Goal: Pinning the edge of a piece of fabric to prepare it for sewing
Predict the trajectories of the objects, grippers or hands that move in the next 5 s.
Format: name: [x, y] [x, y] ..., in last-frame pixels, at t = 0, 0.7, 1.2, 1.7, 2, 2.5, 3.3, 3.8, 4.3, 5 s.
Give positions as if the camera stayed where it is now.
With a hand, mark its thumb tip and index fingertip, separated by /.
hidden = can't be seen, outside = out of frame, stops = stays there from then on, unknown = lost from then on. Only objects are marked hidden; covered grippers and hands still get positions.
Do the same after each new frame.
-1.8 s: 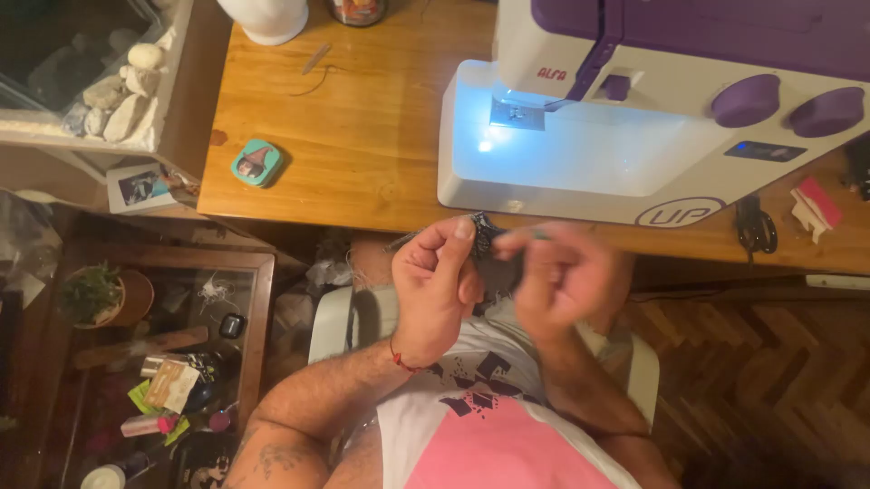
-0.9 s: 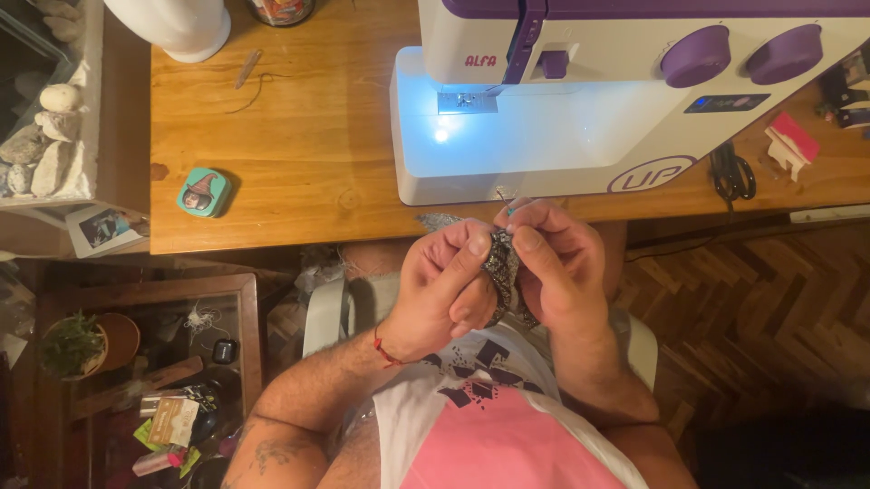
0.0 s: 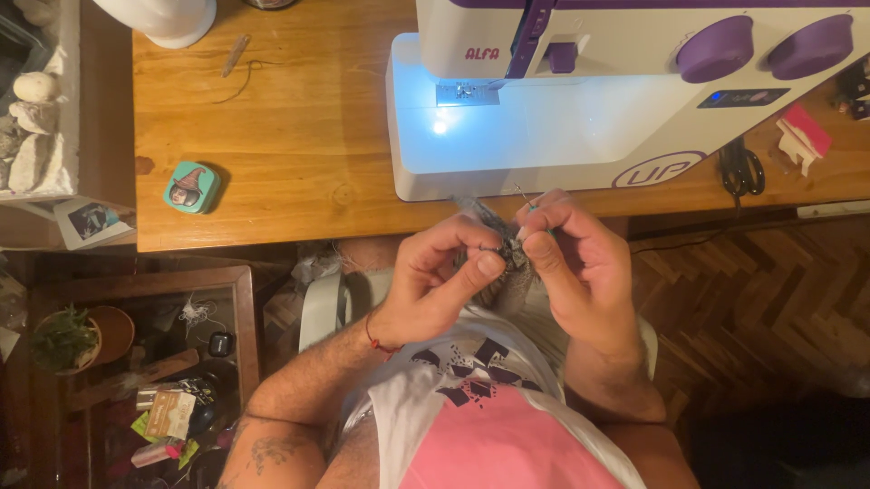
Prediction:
dark patterned fabric piece: [506, 253] [513, 291] [516, 313] [541, 293] [548, 266] [535, 272] [540, 281] [536, 279] [533, 245] [528, 248]
teal-handled seam ripper: [531, 208] [568, 245] [582, 246] [652, 319] [655, 291] [637, 309] [639, 321] [606, 319] [612, 213] [628, 218]
left hand: [497, 256]/[500, 256] [525, 302]/[517, 293] [530, 317]/[523, 309] [547, 306]/[541, 301] [553, 283]/[556, 275] [536, 291]/[543, 282] [533, 293]/[542, 286] [536, 286]/[543, 280] [533, 248]/[535, 234] [514, 225]/[514, 219]
right hand: [533, 229]/[528, 242] [545, 258]/[549, 262] [560, 264]/[547, 246] [655, 336]/[621, 304] [643, 296]/[617, 285] [625, 314]/[594, 297] [620, 323]/[594, 308] [582, 311]/[571, 291] [566, 242]/[583, 203] [564, 205]/[603, 213]

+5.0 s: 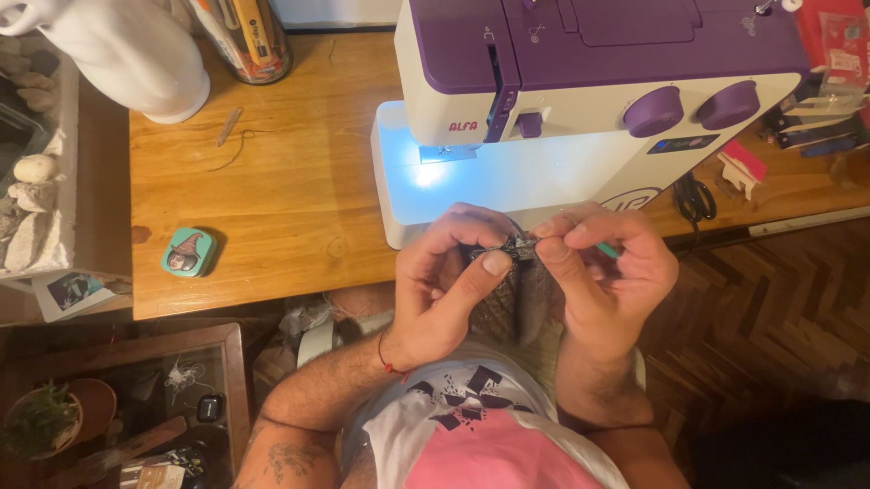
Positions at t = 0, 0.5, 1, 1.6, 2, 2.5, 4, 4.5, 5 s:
dark patterned fabric piece: [514, 278] [521, 266] [527, 310] [541, 287] [512, 267] [508, 278] [516, 337] [497, 288] [475, 243]
teal-handled seam ripper: [598, 244] [599, 222] [621, 232] [617, 239] [619, 257] [606, 262] [671, 306] [579, 330] [574, 334]
left hand: [500, 258]/[499, 253] [495, 237]/[510, 238] [524, 279]/[527, 270] [528, 282]/[528, 272] [522, 275]/[516, 264] [510, 253]/[508, 262] [509, 315]/[501, 309] [491, 299]/[494, 298] [490, 298]/[495, 292]
right hand: [541, 237]/[576, 242] [553, 217]/[578, 217] [568, 233]/[597, 235] [560, 239]/[583, 239] [542, 264]/[581, 253] [534, 255]/[561, 261] [649, 317]/[655, 276] [560, 330]/[540, 309] [551, 327]/[540, 316]

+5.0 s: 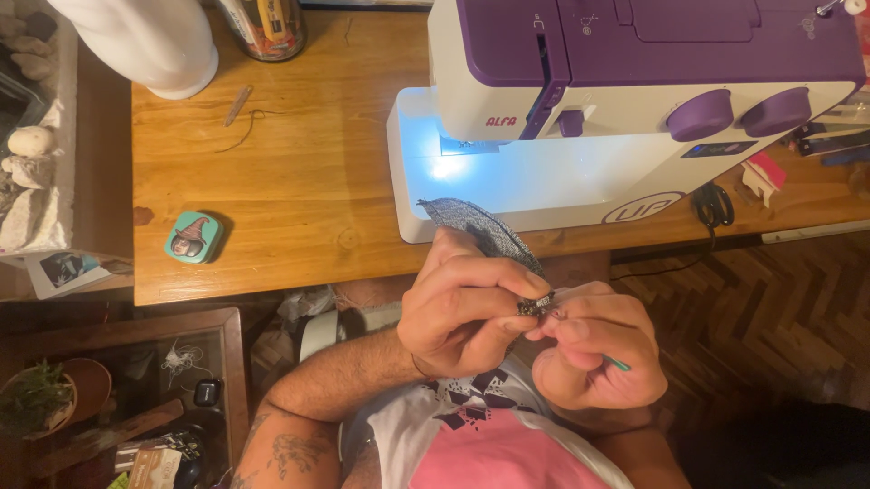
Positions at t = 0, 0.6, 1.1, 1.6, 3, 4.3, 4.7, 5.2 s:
dark patterned fabric piece: [506, 253] [502, 253] [496, 256] [497, 256] [499, 245] [525, 323] [545, 323] [561, 348]
teal-handled seam ripper: [604, 353] [601, 361] [570, 338] [571, 341] [593, 320] [617, 254] [675, 296] [712, 282]
left hand: [521, 313]/[524, 306] [527, 324]/[524, 314] [523, 329]/[523, 322] [520, 336]/[520, 330] [528, 312]/[530, 304] [512, 266]/[519, 271] [525, 270]/[527, 285] [570, 331]/[571, 319]
right hand: [580, 344]/[566, 330] [577, 350]/[564, 333] [566, 352]/[559, 345] [563, 361]/[565, 352] [571, 309]/[567, 304] [593, 259]/[595, 231] [670, 315]/[601, 307] [730, 301]/[641, 312]

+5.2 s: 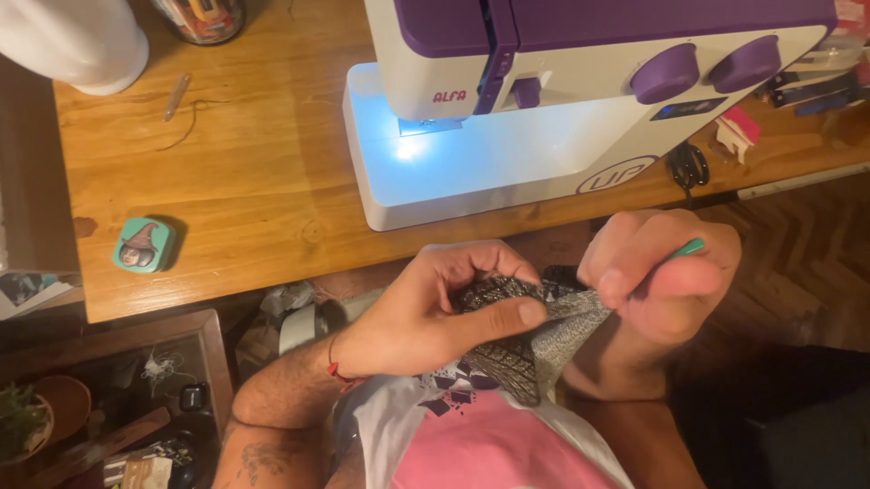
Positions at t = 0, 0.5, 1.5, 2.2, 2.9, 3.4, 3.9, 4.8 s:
dark patterned fabric piece: [530, 331] [523, 327] [511, 335] [507, 336] [506, 341] [504, 341] [500, 315] [522, 252]
teal-handled seam ripper: [680, 251] [626, 250] hidden hidden [544, 316] [542, 298] [533, 266] [599, 239]
left hand: [538, 313]/[541, 299] [525, 267]/[501, 298] [512, 273]/[502, 311] [511, 279]/[506, 312] [511, 278]/[498, 314] [511, 278]/[507, 313] [502, 270]/[503, 286] [518, 243]/[514, 256]
right hand: [697, 272]/[611, 287] [626, 268]/[571, 286] [547, 388]/[534, 333] [535, 379]/[529, 333] [530, 367]/[527, 324] [522, 348]/[528, 311] [527, 324]/[526, 276] [550, 236]/[557, 236]

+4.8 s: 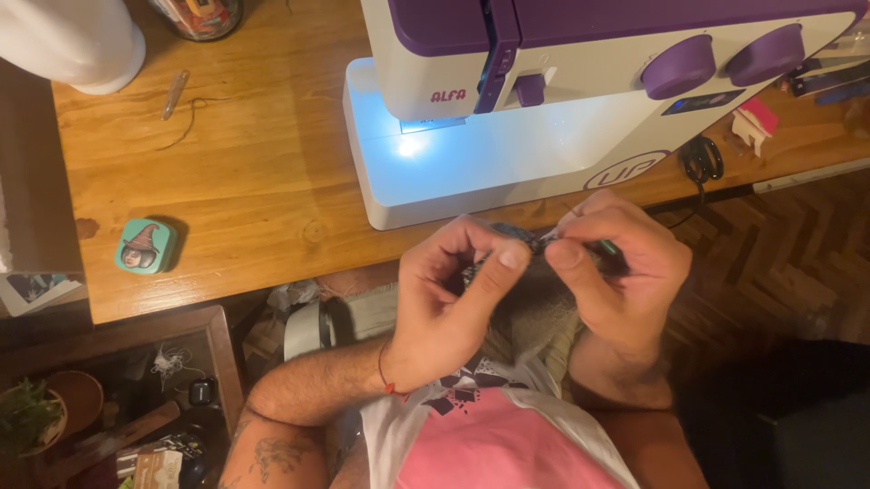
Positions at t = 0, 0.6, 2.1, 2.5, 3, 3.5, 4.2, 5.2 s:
dark patterned fabric piece: [523, 258] [529, 259] [528, 336] [509, 337] [499, 332] [501, 349] [503, 350] [492, 328]
teal-handled seam ripper: [604, 244] [605, 226] [601, 187] [595, 324] [569, 336] [562, 335] [567, 339] [558, 323]
left hand: [518, 250]/[515, 262] [513, 241]/[510, 261] [538, 404]/[523, 405] [503, 377]/[490, 381] [496, 395]/[483, 382] [508, 412]/[492, 404] [510, 409]/[494, 404] [495, 391]/[481, 376]
right hand: [553, 242]/[560, 240] [570, 221]/[569, 232] [571, 200]/[572, 141] [590, 329]/[579, 303] [562, 362]/[547, 318] [548, 361]/[544, 317] [565, 362]/[544, 323] [561, 342]/[533, 307]

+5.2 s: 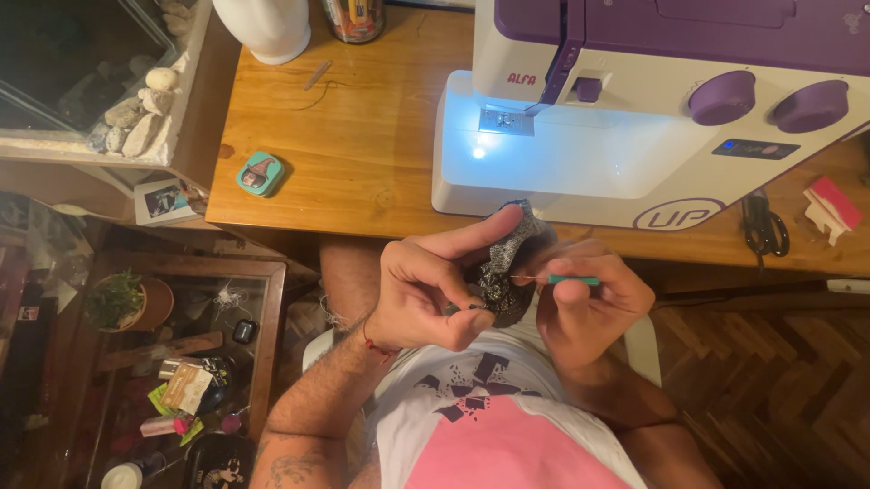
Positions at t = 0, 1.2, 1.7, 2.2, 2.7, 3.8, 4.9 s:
dark patterned fabric piece: [506, 269] [503, 266] [496, 248] [499, 251] [501, 258] [485, 256] [487, 261]
teal-handled seam ripper: [564, 280] [540, 276] hidden hidden hidden hidden [548, 258]
left hand: [494, 323]/[486, 309] [492, 329]/[484, 319] [506, 296]/[494, 291] [493, 261]/[476, 271] [503, 281]/[477, 274] [486, 246]/[491, 227] [497, 282]/[489, 229]
right hand: [561, 286]/[547, 270] [548, 286]/[526, 272] [631, 240]/[582, 247] [520, 254]/[503, 255] [525, 269]/[497, 282] [494, 244]/[498, 257] [565, 269]/[557, 254]

